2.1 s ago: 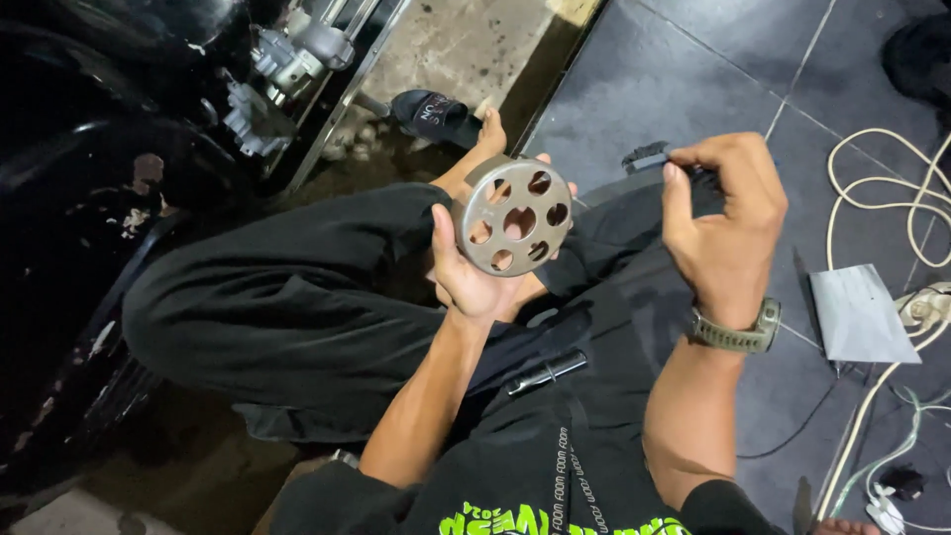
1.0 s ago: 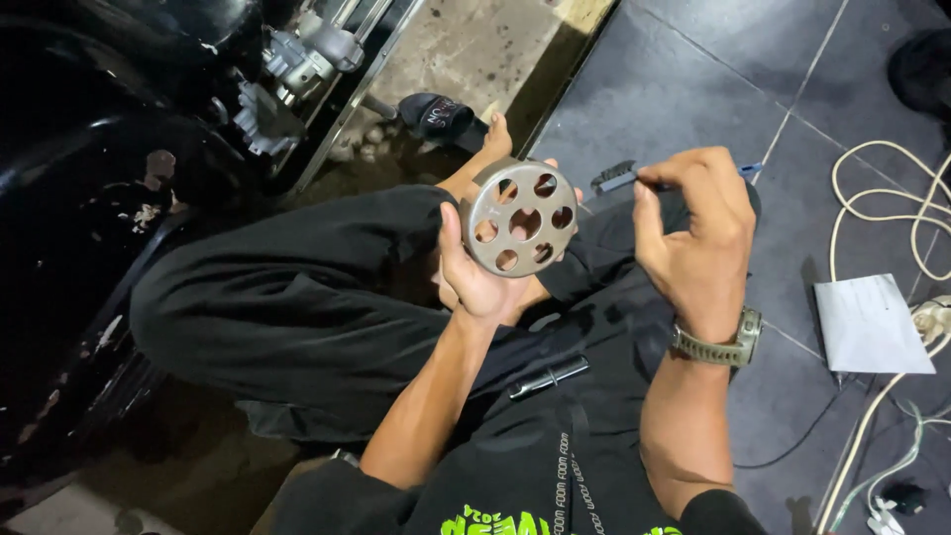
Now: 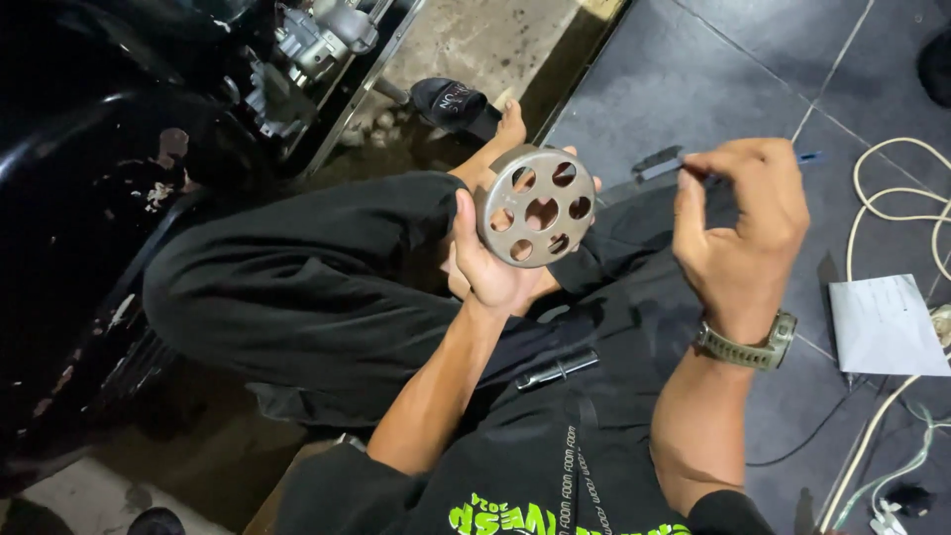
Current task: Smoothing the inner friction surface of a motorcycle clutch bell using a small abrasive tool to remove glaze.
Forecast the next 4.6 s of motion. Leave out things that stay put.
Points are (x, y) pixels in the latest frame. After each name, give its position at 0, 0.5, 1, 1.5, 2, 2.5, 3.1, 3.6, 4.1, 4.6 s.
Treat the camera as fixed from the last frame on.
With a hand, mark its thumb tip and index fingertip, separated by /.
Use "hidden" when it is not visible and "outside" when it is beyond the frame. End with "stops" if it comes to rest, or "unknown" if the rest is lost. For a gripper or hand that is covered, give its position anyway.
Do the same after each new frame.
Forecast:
small blue-handled wire brush: (724, 160) (696, 169) (677, 177) (672, 178) (649, 182) (638, 184) (664, 178) (639, 182) (627, 186) (624, 184)
left hand: (458, 192)/(541, 145) (460, 192)/(542, 144) (465, 193)/(540, 146) (476, 196)/(541, 150) (480, 196)/(553, 169) (477, 198)/(541, 163) (475, 199)/(530, 150) (471, 197)/(528, 150) (470, 196)/(531, 149) (464, 193)/(530, 146)
right hand: (686, 181)/(692, 163) (659, 196)/(668, 172) (645, 207)/(642, 174) (643, 209)/(627, 179) (621, 221)/(602, 189) (612, 225)/(594, 189) (631, 210)/(615, 181) (615, 220)/(597, 186) (607, 223)/(590, 185) (596, 197)/(584, 193)

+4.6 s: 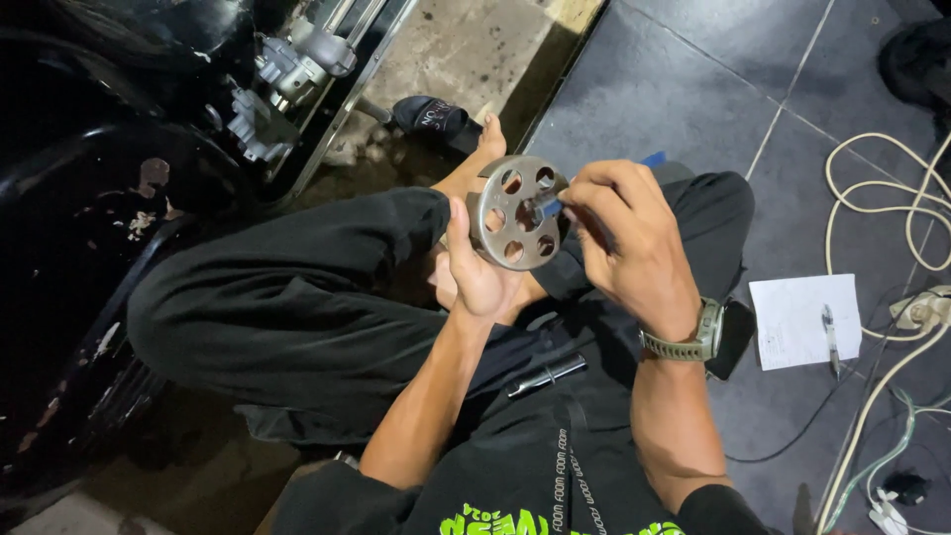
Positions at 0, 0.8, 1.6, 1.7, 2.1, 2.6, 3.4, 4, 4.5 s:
small blue-handled wire brush: (597, 184) (615, 173) (618, 172) (596, 183) (608, 187) (606, 188) (617, 188) (616, 193) (607, 202)
left hand: (443, 199)/(507, 151) (450, 200)/(525, 176) (452, 199)/(526, 166) (449, 206)/(525, 174) (443, 205)/(504, 163) (452, 213)/(490, 155) (437, 207)/(488, 170) (453, 208)/(504, 148) (448, 207)/(494, 158)
right hand: (571, 199)/(560, 195) (578, 194)/(569, 185) (571, 195)/(564, 188) (556, 207)/(548, 200) (583, 202)/(573, 194) (568, 205)/(556, 201) (575, 206)/(564, 196) (579, 209)/(567, 199) (562, 226)/(556, 214)

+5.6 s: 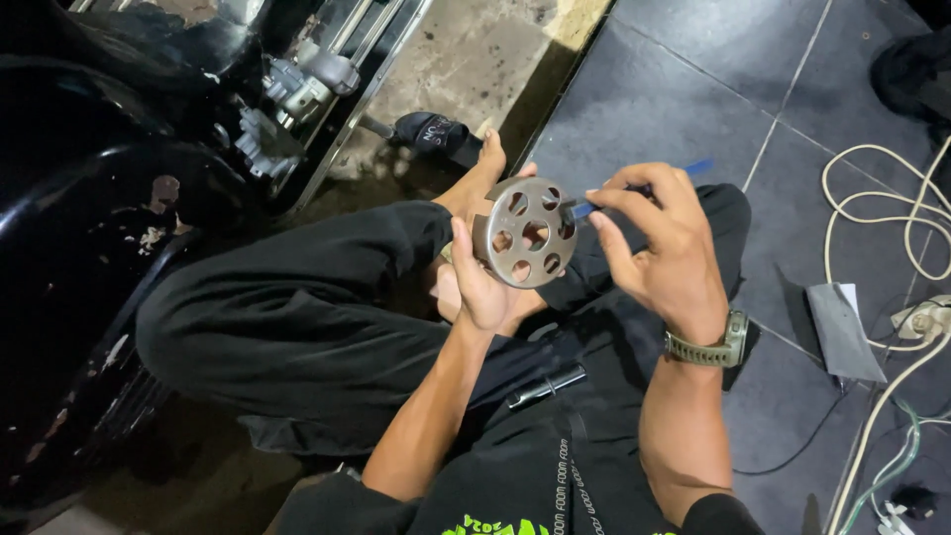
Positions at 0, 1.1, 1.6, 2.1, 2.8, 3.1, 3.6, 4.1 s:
small blue-handled wire brush: (636, 190) (661, 185) (647, 192) (615, 199) (616, 208) (644, 198) (616, 208) (654, 197)
right hand: (597, 210)/(588, 198) (618, 205)/(612, 191) (601, 215)/(596, 200) (576, 227)/(571, 215) (582, 224)/(586, 218) (607, 211)/(609, 213) (578, 224)/(578, 221) (620, 205)/(623, 190)

